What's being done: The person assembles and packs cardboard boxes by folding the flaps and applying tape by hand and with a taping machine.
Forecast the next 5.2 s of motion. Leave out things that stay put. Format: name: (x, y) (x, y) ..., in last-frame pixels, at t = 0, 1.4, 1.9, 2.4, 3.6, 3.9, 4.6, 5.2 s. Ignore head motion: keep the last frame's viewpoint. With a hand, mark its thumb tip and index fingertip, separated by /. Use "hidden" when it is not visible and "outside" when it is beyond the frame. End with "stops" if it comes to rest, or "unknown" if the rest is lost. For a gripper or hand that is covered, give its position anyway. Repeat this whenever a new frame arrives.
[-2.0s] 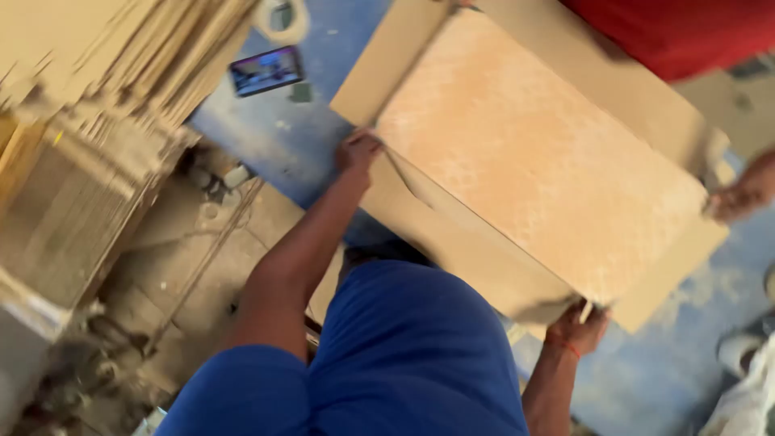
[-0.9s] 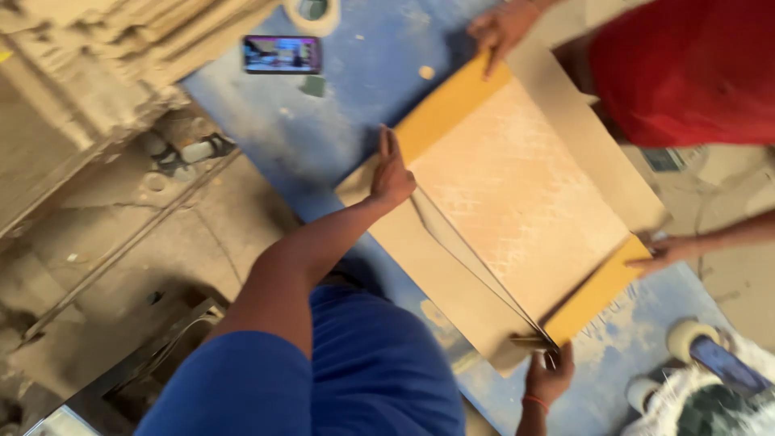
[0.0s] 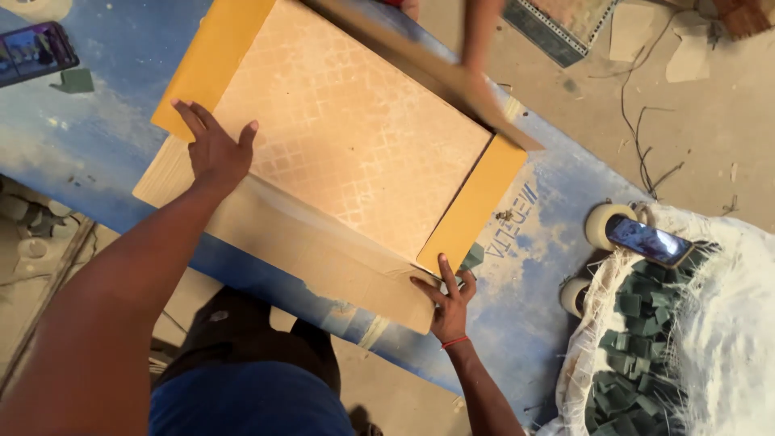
yellow cardboard box with tiles: (351, 139) (340, 155) (332, 202) outside outside outside outside outside
left hand: (253, 126)/(184, 104) (204, 38)/(221, 53) unknown
right hand: (424, 293)/(415, 280) (420, 263)/(455, 252) (382, 307)/(417, 301) outside outside outside outside outside

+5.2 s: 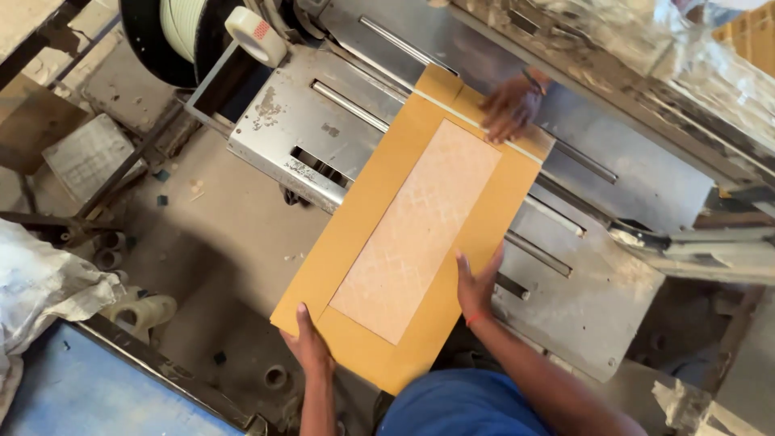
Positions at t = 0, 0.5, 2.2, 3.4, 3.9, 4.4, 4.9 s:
yellow cardboard box with tiles: (415, 230) (433, 189) (372, 194) hidden hidden hidden hidden
left hand: (301, 309)/(284, 307) (319, 270)/(314, 265) outside outside outside outside outside
right hand: (460, 253)/(502, 238) (476, 217)/(515, 200) (405, 290)/(398, 266) outside outside outside outside

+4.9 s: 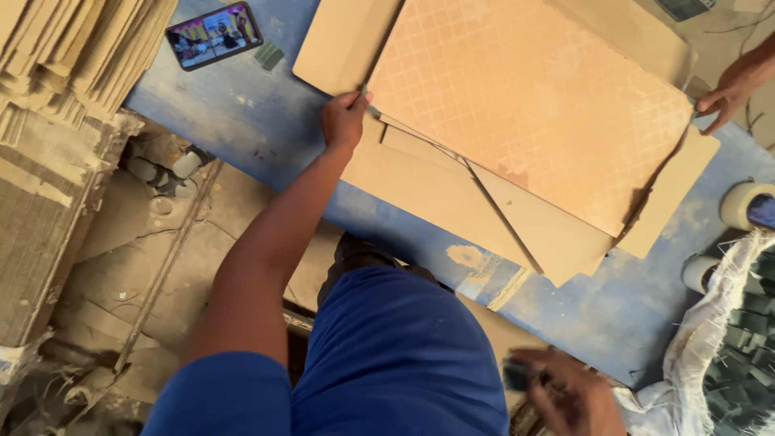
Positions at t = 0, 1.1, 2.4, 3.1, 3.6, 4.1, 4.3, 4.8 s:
yellow cardboard box with tiles: (523, 109) (511, 105) (511, 116) (490, 133) (534, 137) (513, 125) (500, 132) (485, 229)
dark green plastic corner protector: (364, 99) (352, 110) hidden hidden hidden hidden hidden hidden
dark green plastic corner protector: (517, 373) (598, 237) hidden hidden hidden hidden hidden hidden
left hand: (369, 94)/(362, 99) (352, 105)/(342, 99) (351, 108)/(344, 86) (393, 117)/(344, 85) (387, 195)/(386, 120) (400, 51)/(394, 27) outside unknown
right hand: (527, 381)/(521, 357) (606, 240)/(597, 238) (568, 258)/(609, 237) (570, 258)/(567, 243) (580, 258)/(590, 241) (574, 235)/(601, 217) (568, 237)/(595, 225) (500, 308)/(519, 302)

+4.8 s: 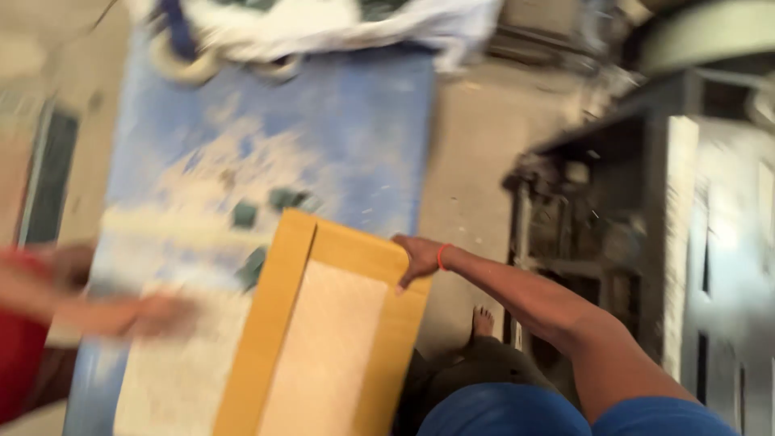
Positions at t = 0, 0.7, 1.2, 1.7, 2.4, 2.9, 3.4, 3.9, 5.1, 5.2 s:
yellow cardboard box with tiles: (325, 357) (628, 295) (672, 296) (672, 289) (663, 287) (693, 297) (700, 275) (757, 280) (729, 222) (729, 222)
right hand: (398, 289)/(388, 244) outside (730, 348)/(767, 379) (746, 344)/(774, 379) (748, 341)/(771, 373) (721, 356)/(744, 386) (767, 340)/outside (765, 339)/outside (605, 300)/(617, 286) (579, 244)/(588, 230)

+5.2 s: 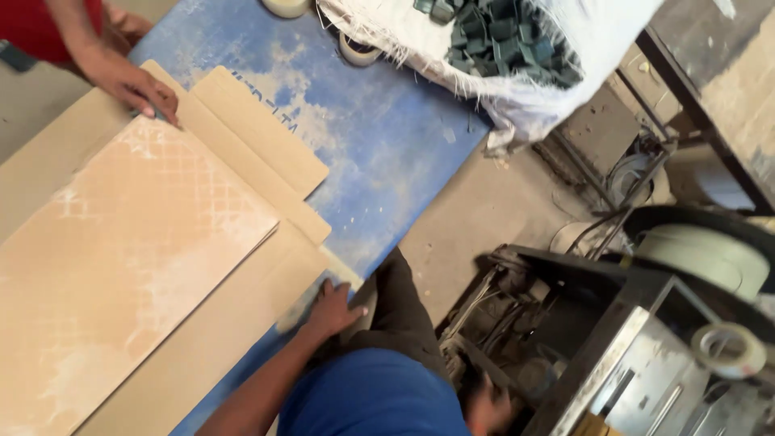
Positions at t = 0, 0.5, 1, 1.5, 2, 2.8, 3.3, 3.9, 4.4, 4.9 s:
yellow cardboard box with tiles: (115, 279) (115, 279) (115, 279) (115, 279) (115, 279) (115, 279) (143, 262) (116, 276) (109, 271) (127, 248)
dark green plastic corner protector: hidden hidden (458, 69) (355, 118) outside (73, 428) (93, 419) hidden hidden hidden
dark green plastic corner protector: hidden hidden (458, 67) (383, 153) (302, 407) (295, 199) (310, 192) hidden hidden hidden
left hand: (362, 309)/(344, 282) (384, 221)/(364, 214) (414, 120)/(398, 106) (346, 121)/(359, 97) outside (70, 427)/(70, 422) (93, 428)/outside (90, 377)/(37, 434) (69, 375)/outside (102, 409)/(58, 391)
right hand: (476, 378)/(491, 370) (451, 60)/(464, 46) (459, 73)/(456, 68) (391, 136)/(387, 136) (309, 404)/(297, 402) (297, 202)/(298, 198) (309, 196)/(334, 177) (289, 232)/(257, 218) (312, 227)/(275, 223) (268, 214)/(254, 174)

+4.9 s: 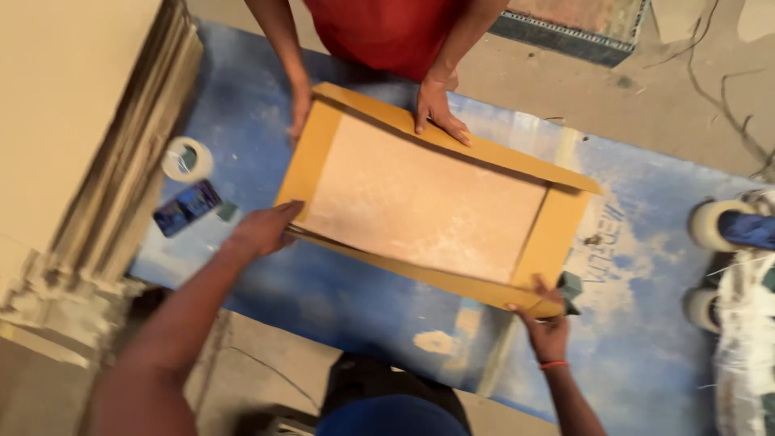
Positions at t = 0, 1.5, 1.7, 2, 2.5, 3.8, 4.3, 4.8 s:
yellow cardboard box with tiles: (430, 203) outside outside outside outside outside outside outside
right hand: (512, 309)/(538, 279) outside outside outside outside outside outside outside

